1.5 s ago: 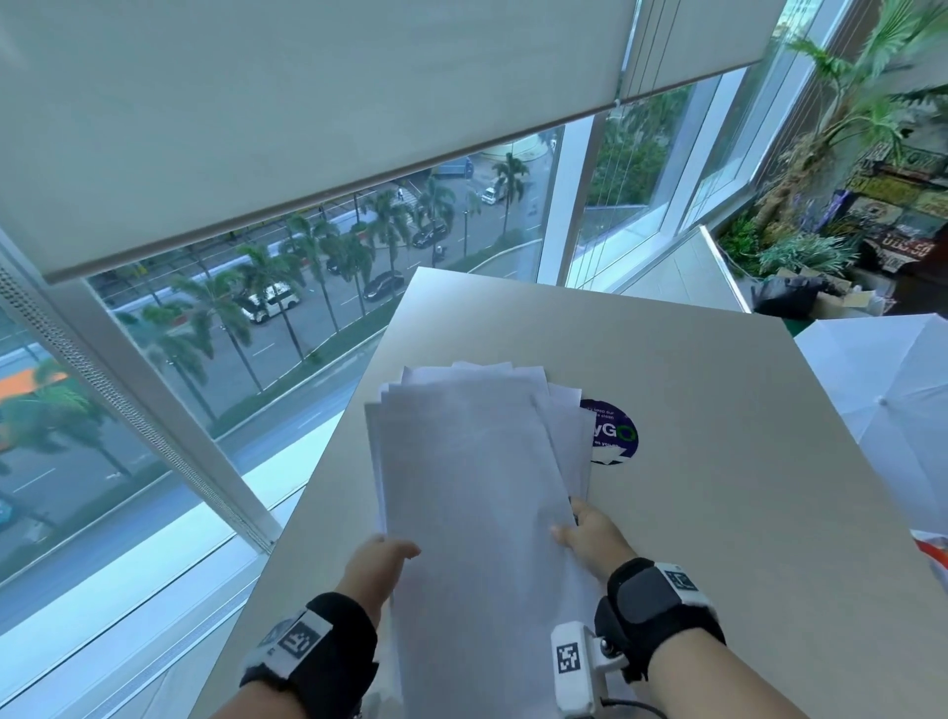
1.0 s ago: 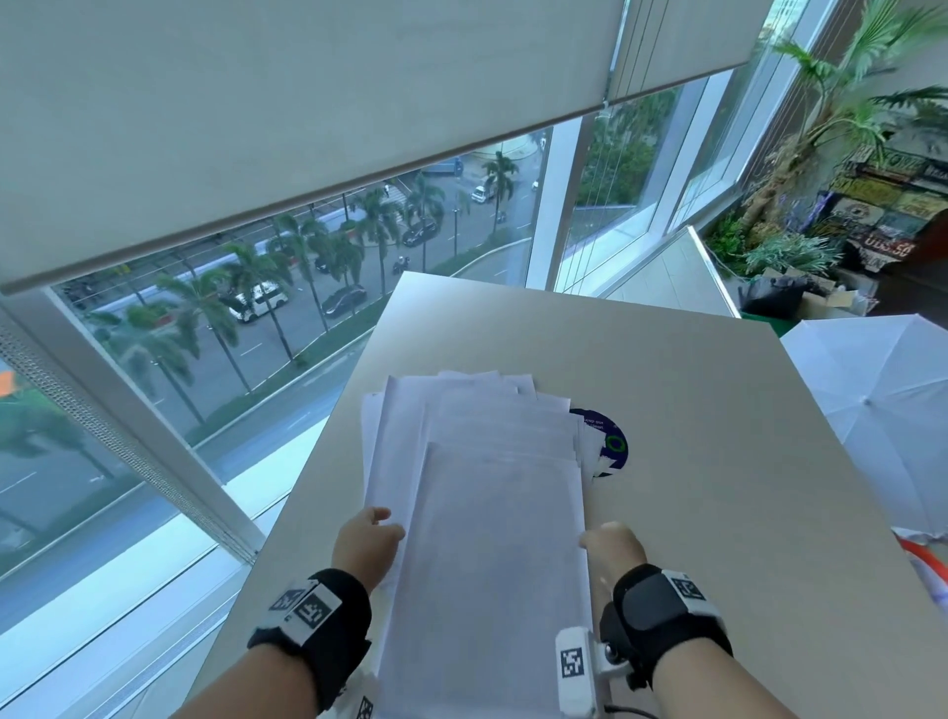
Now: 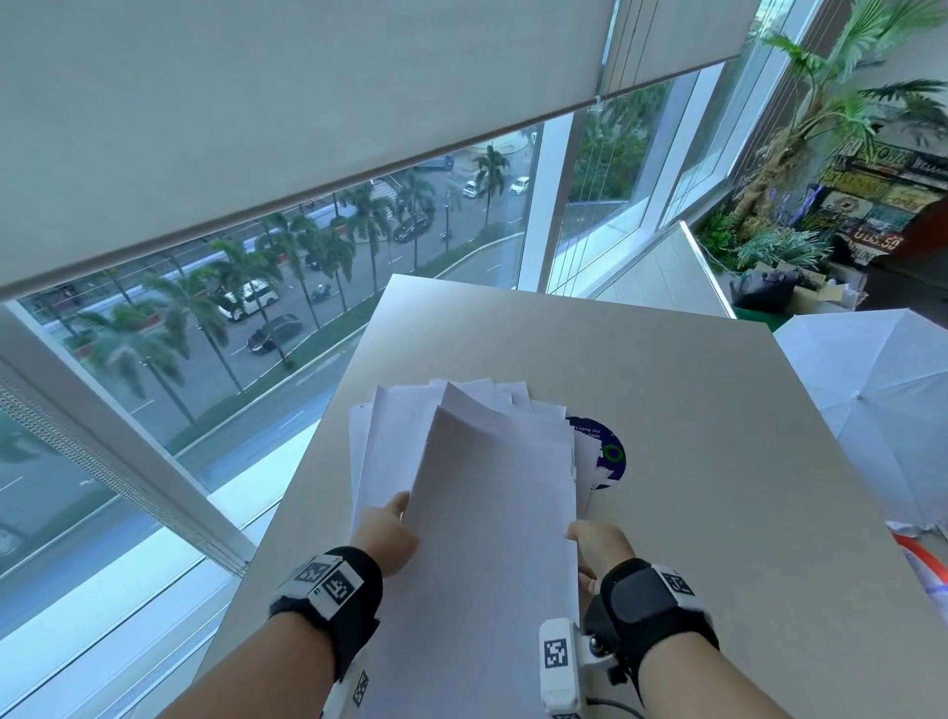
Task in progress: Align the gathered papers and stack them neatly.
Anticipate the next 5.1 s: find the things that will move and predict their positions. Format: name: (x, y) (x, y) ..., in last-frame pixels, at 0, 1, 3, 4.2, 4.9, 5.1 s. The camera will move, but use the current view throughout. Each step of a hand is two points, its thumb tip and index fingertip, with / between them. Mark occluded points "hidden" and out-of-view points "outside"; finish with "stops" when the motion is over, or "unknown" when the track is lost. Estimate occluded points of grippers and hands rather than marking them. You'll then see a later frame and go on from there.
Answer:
left hand: (401, 535)/(414, 496) (436, 523)/(421, 497) (386, 539)/(364, 543) (406, 548)/(396, 549) (415, 547)/(390, 542) (408, 558)/(390, 555)
right hand: (560, 539)/(562, 544) (545, 535)/(559, 508) (554, 525)/(551, 528) (544, 536)/(552, 540) (547, 550)/(556, 550) (536, 566)/(543, 567)

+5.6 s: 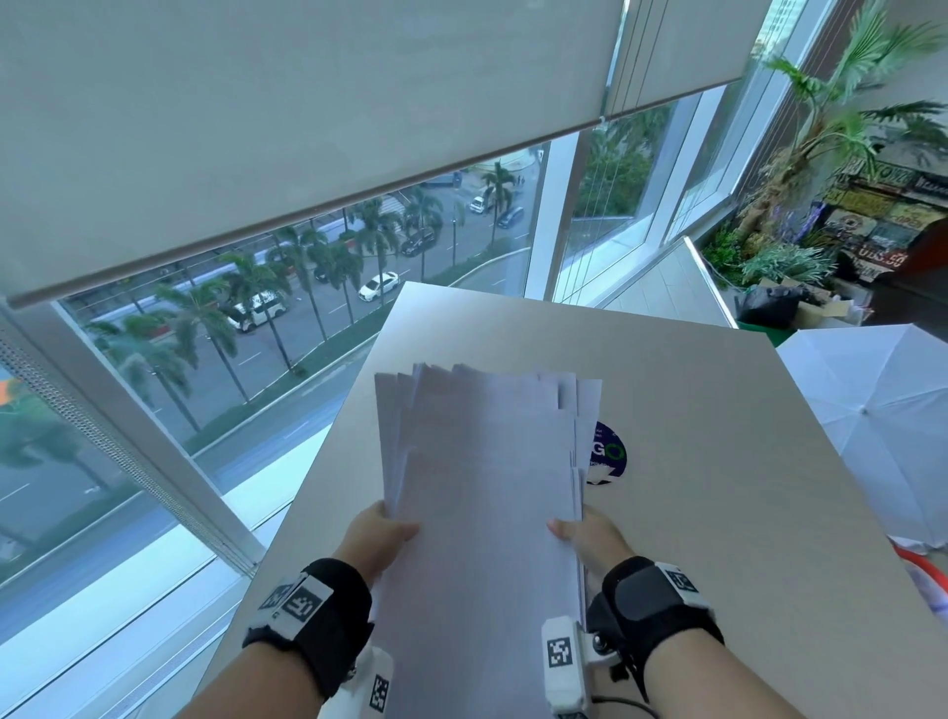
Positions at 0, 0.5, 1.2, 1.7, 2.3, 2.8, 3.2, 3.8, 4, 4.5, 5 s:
stack of white papers: (483, 537) (508, 351) (517, 414) (513, 453) (507, 461) (511, 445) (507, 454) (515, 425) (529, 430) (523, 441) (502, 476)
left hand: (426, 532)/(419, 518) (418, 407)/(419, 391) (432, 442)/(423, 420) (435, 459)/(424, 414) (441, 444)/(434, 419) (441, 430)/(438, 408) (436, 432)/(437, 414) (486, 367)/(482, 353) (431, 385)/(361, 302) (423, 429)/(413, 418) (404, 457)/(403, 441)
right hand: (544, 525)/(543, 520) (588, 405)/(592, 391) (586, 431)/(599, 419) (587, 467)/(589, 421) (569, 456)/(581, 433) (592, 450)/(583, 417) (587, 424)/(595, 400) (564, 371)/(595, 394) (606, 380)/(609, 379) (624, 414)/(638, 407) (603, 471)/(608, 448)

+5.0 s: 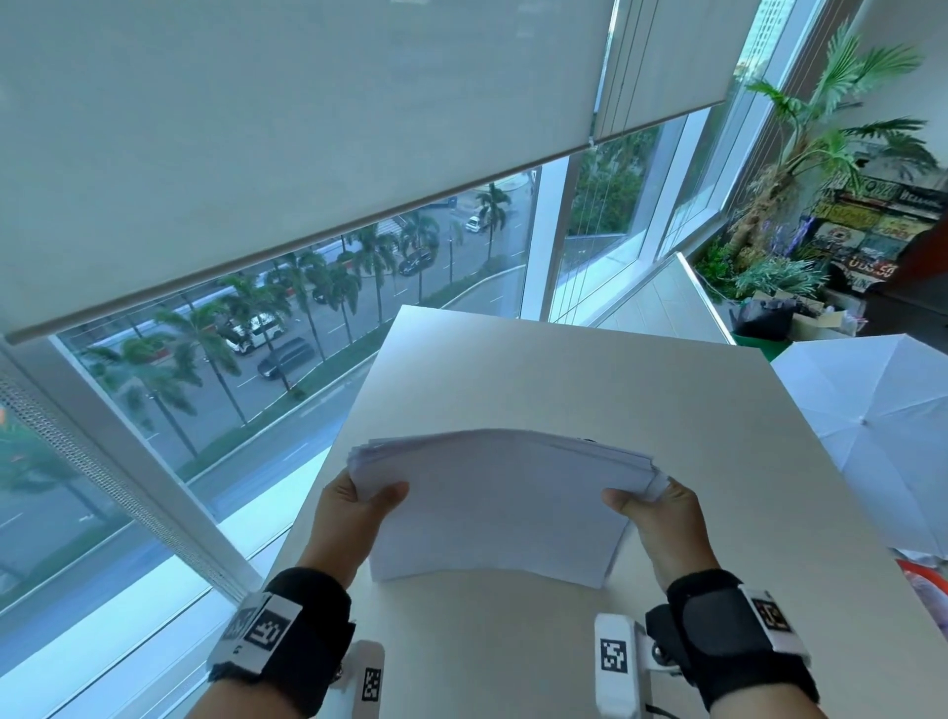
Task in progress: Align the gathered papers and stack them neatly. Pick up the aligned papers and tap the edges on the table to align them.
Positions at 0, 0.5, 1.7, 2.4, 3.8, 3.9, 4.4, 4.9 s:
left hand: (402, 486)/(400, 470) (413, 494)/(410, 472) (408, 479)/(409, 461) (414, 479)/(410, 470) (419, 507)/(419, 482) (419, 506)/(419, 480) (416, 491)/(413, 475) (398, 491)/(402, 478)
right hand: (602, 496)/(606, 473) (609, 492)/(617, 470) (657, 465)/(675, 495) (657, 465)/(640, 464) (484, 477)/(492, 382) (514, 458)/(549, 364) (588, 443)/(573, 400) (588, 475)/(577, 458)

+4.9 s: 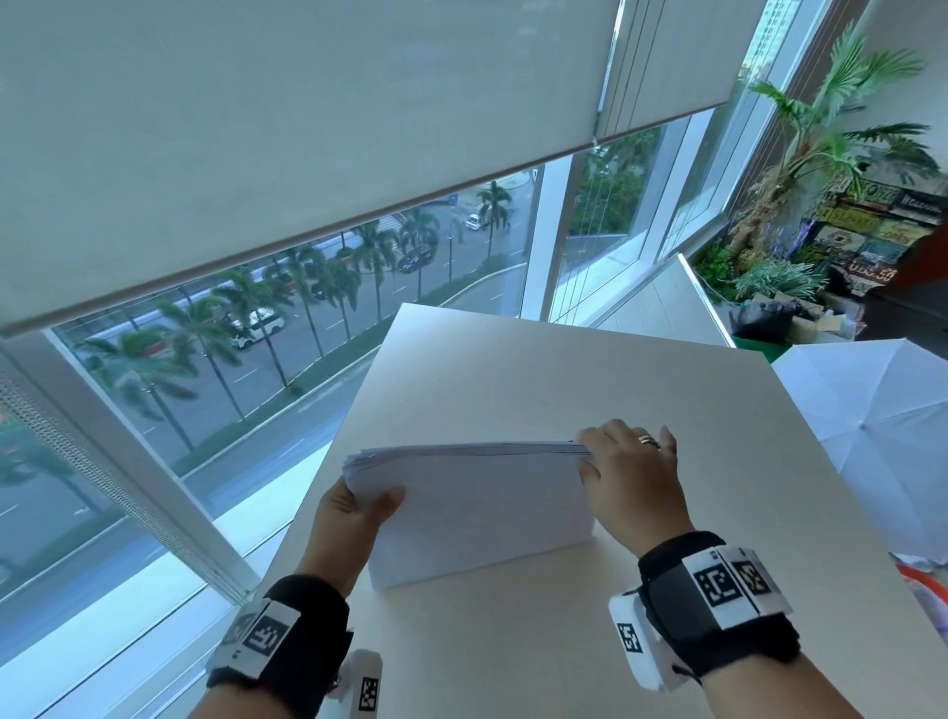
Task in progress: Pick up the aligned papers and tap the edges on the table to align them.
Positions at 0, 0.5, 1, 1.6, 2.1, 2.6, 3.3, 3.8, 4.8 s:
stack of white papers: (489, 507) (494, 503) (492, 500) (493, 500) (493, 505) (493, 504) (496, 507) (490, 514) (507, 391)
left hand: (396, 494)/(401, 482) (410, 492)/(411, 472) (408, 495)/(409, 477) (406, 499)/(407, 473) (405, 499)/(409, 475) (404, 500)/(409, 478) (408, 507)/(410, 478) (403, 504)/(406, 478) (390, 439)/(390, 412)
right hand: (590, 481)/(579, 463) (573, 488)/(575, 404) (593, 469)/(604, 391) (599, 455)/(630, 375) (596, 473)/(603, 386) (616, 436)/(632, 350) (439, 481)/(437, 382) (620, 457)/(615, 463) (629, 426)/(591, 392)

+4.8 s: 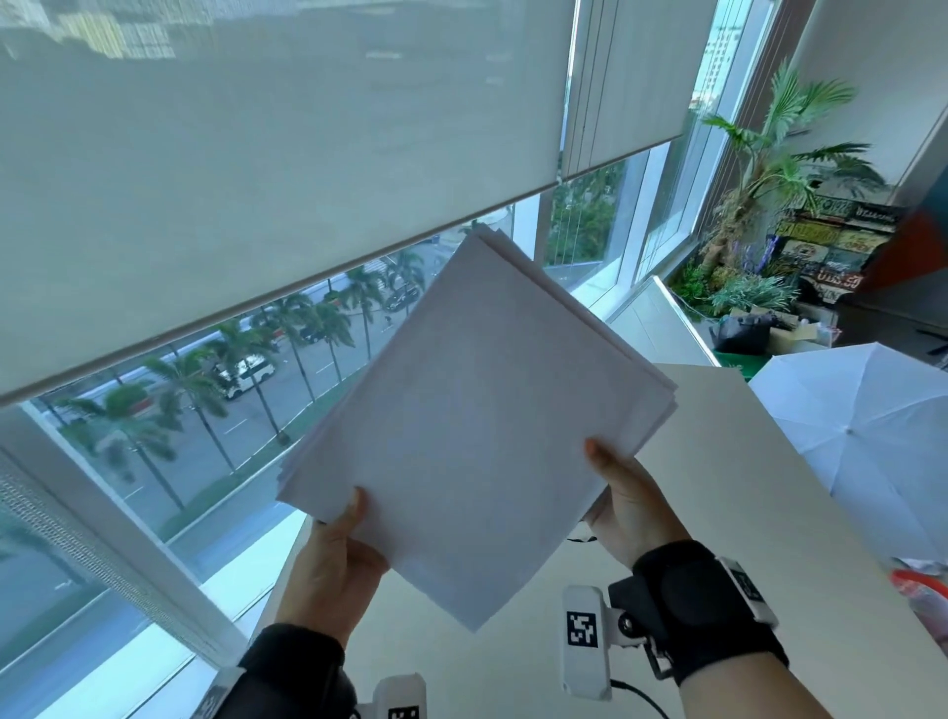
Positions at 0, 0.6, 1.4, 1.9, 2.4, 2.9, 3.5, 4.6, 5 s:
stack of white papers: (477, 430) (494, 514) (505, 505) (502, 508) (495, 515) (498, 525) stops
left hand: (368, 486)/(365, 459) (360, 540)/(370, 484) (373, 528)/(390, 514) (415, 480)/(422, 456) (423, 505)/(419, 492) (428, 504)/(425, 474) (440, 516)/(431, 478) (421, 491)/(409, 432) (435, 513)/(440, 492)
right hand: (590, 457)/(560, 425) (594, 457)/(583, 442) (642, 490)/(607, 450) (586, 489)/(574, 476) (577, 494)/(578, 488) (615, 471)/(596, 468) (612, 483)/(623, 431) (621, 461)/(613, 441) (593, 488)/(618, 380)

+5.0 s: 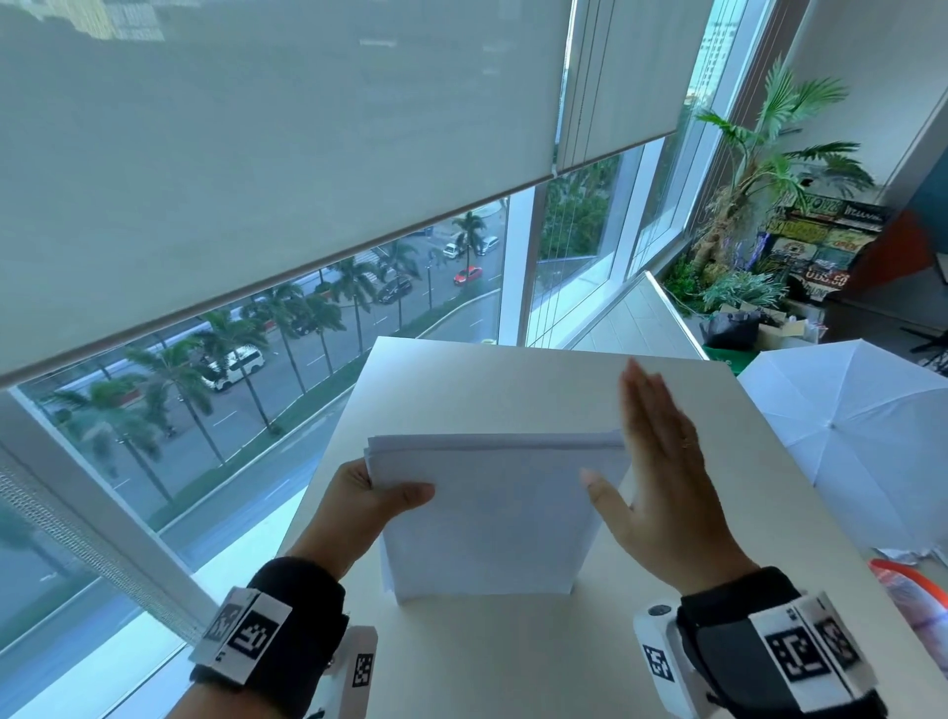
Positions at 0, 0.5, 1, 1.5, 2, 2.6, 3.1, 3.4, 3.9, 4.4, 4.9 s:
stack of white papers: (492, 514) (492, 516) (485, 517) (483, 519) (479, 522) (479, 523) (489, 521) (496, 523) (502, 526) stops
left hand: (430, 497)/(436, 476) (431, 499)/(435, 473) (428, 494)/(432, 471) (425, 490)/(431, 468) (426, 489)/(429, 469) (419, 482)/(426, 466) (417, 483)/(423, 465) (424, 486)/(426, 468) (450, 462)/(439, 369) (458, 490)/(453, 415) (569, 505)/(576, 447)
right hand: (585, 471)/(611, 365) (571, 477)/(574, 385) (485, 489)/(470, 401) (457, 491)/(423, 407) (471, 479)/(445, 383) (447, 452)/(383, 383) (568, 471)/(572, 452) (575, 517)/(565, 480) (596, 522)/(561, 483) (582, 524)/(557, 484) (567, 507)/(554, 482)

